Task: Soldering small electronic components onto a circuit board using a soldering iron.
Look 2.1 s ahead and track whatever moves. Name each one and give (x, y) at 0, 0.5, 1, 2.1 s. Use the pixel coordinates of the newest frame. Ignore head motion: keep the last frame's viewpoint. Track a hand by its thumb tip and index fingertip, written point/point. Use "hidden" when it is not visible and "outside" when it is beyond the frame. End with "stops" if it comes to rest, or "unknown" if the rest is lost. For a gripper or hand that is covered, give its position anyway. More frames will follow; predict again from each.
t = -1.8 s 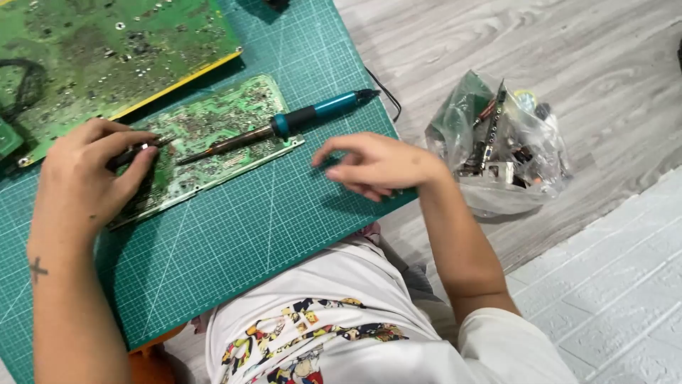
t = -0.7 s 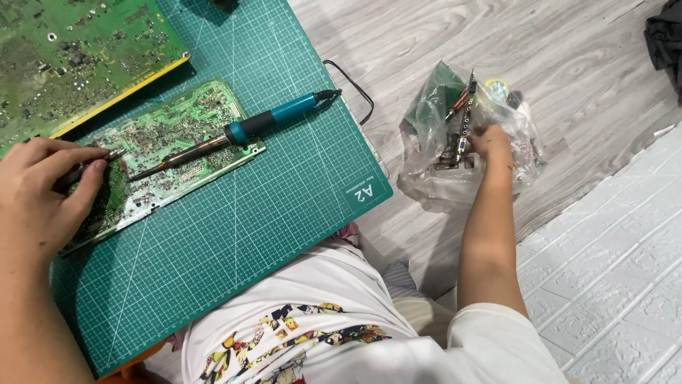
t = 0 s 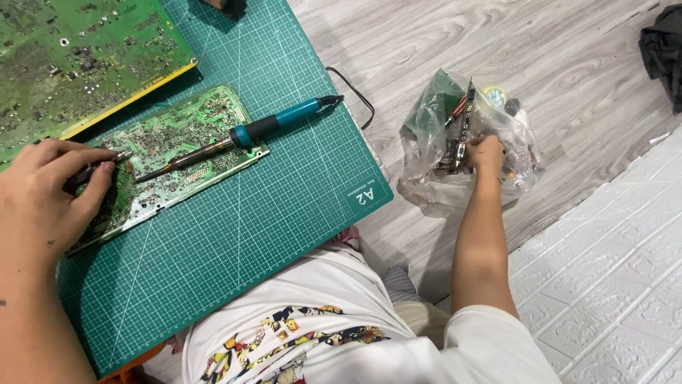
metal tweezers: (96, 166) (92, 166) (85, 175) (84, 173)
right hand: (470, 147)/(471, 147) (510, 125)/(509, 124) (445, 120)/(445, 116) (488, 130)/(486, 122)

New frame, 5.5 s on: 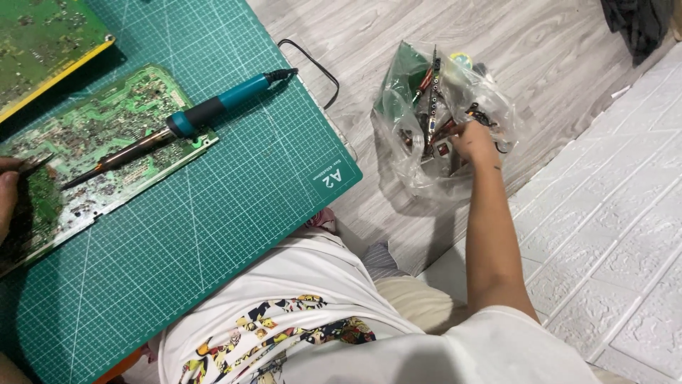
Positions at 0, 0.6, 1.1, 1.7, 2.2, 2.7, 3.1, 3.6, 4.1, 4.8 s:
metal tweezers: (23, 169) (34, 169) (33, 168) (32, 168) (35, 165) (34, 167) (32, 168) (38, 166) (59, 179) (9, 183)
long thin wire strand: hidden hidden (484, 122) (504, 106) (545, 106) (602, 95) (622, 92) (595, 89) (514, 87) (239, 63)
left hand: (10, 174)/(17, 165) (24, 174)/(25, 163) (22, 173)/(25, 160) (22, 175)/(25, 162) (23, 173)/(26, 159) (21, 176)/(24, 162) (17, 177)/(22, 162) (24, 173)/(26, 162) (62, 166)/(59, 145) (139, 170)/(168, 135)
right hand: (456, 141)/(453, 135) (454, 136)/(456, 138) (490, 124)/(485, 129) (515, 104)/(511, 109) (565, 104)/(559, 109) (629, 112)/(627, 123) outside/(664, 152) (666, 117)/(656, 120) (539, 97)/(536, 112) (255, 61)/(234, 57)

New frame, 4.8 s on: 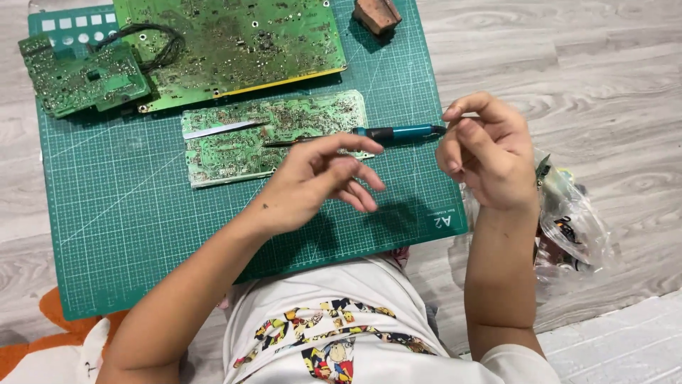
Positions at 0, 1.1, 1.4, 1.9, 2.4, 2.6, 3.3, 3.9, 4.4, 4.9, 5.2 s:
long thin wire strand: (453, 119) (358, 148) (373, 151) (371, 158) (361, 165) (360, 168) (593, 192) hidden hidden hidden hidden
left hand: (351, 160)/(378, 144) (319, 135)/(339, 127) (333, 148)/(351, 147) (338, 157)/(356, 157) (340, 160)/(356, 162) (342, 163)/(358, 168) (372, 210)/(391, 197) (368, 215)/(382, 211) stops
right hand: (466, 123)/(452, 114) (406, 174)/(399, 173) (407, 158)/(401, 154) (399, 163)/(393, 156) (386, 170)/(383, 176) (384, 176)/(381, 181) (605, 200)/(593, 192) (550, 233)/(555, 222) (524, 245)/(535, 239) (551, 269)/(544, 262) (557, 270)/(555, 260)

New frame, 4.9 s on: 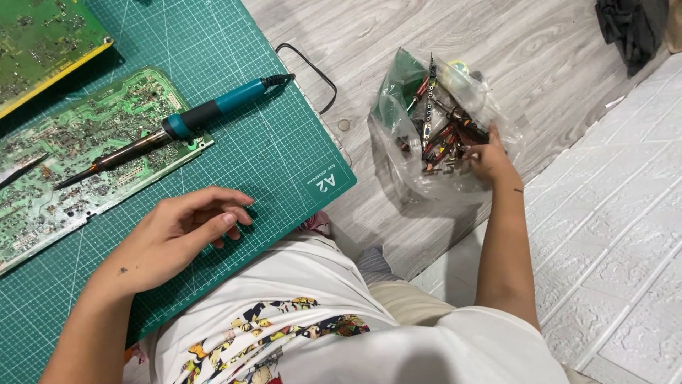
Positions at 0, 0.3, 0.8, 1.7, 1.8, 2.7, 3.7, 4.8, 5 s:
right hand: (472, 163)/(465, 158) (479, 161)/(475, 153) (448, 138)/(450, 129) (478, 118)/(475, 120) (474, 115)/(469, 114) (459, 156)/(457, 149) (453, 129)/(456, 131) (460, 137)/(449, 127) (452, 135)/(449, 121)

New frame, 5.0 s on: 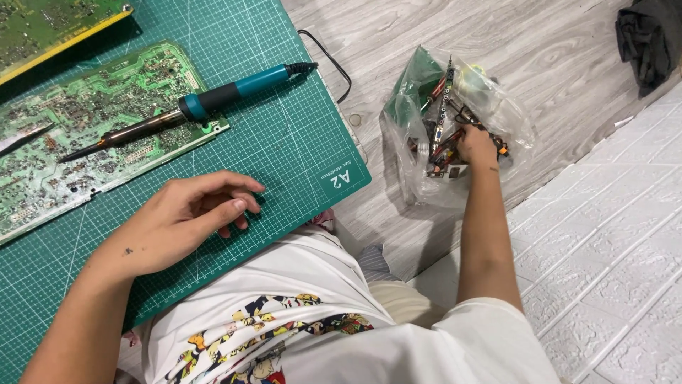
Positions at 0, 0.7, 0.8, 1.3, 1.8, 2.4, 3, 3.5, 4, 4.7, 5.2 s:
short thin wire piece: hidden hidden hidden hidden hidden (507, 146) (107, 87) (14, 140) (29, 151) (2, 147) (39, 162)
left hand: (243, 206)/(261, 194) (240, 206)/(259, 195) (241, 206)/(259, 194) (238, 205)/(258, 195) (241, 205)/(259, 193) (237, 206)/(258, 195) (59, 165)/(41, 81) outside outside/(28, 161) outside/(29, 154) (28, 158)/(60, 162)
right hand: (464, 140)/(461, 126) (474, 137)/(472, 125) (472, 132)/(468, 126) (468, 130)/(473, 133) (463, 132)/(467, 131) (508, 147)/(518, 155) (127, 87)/(118, 82) (38, 141)/(29, 142) (37, 135)/(53, 136) (24, 134)/outside (31, 166)/(25, 160)

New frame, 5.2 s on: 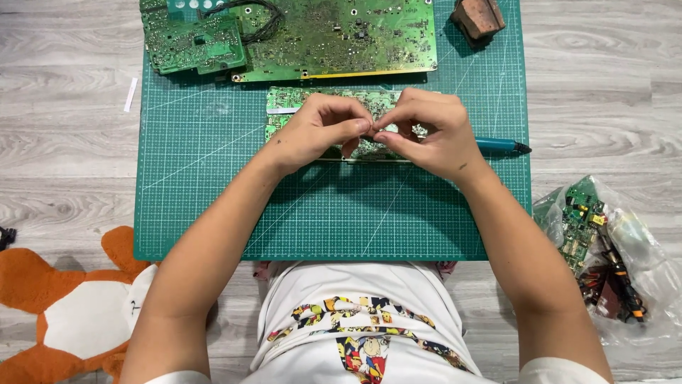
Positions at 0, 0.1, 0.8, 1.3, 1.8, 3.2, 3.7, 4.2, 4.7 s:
short thin wire piece: (374, 129) (374, 131) (373, 124) (371, 119) (376, 124) (384, 117) stops
left hand: (369, 123)/(374, 133) (369, 126)/(375, 138) (368, 121)/(368, 133) (357, 125)/(365, 130) (338, 78)/(367, 80) (367, 112)/(363, 87) (359, 100)/(354, 96) (356, 104)/(357, 101) (357, 108)/(358, 83)
right hand: (375, 130)/(375, 125) (379, 131)/(379, 129) (404, 101)/(442, 121) (382, 126)/(376, 112) (386, 126)/(386, 122) (395, 119)/(393, 116) stops

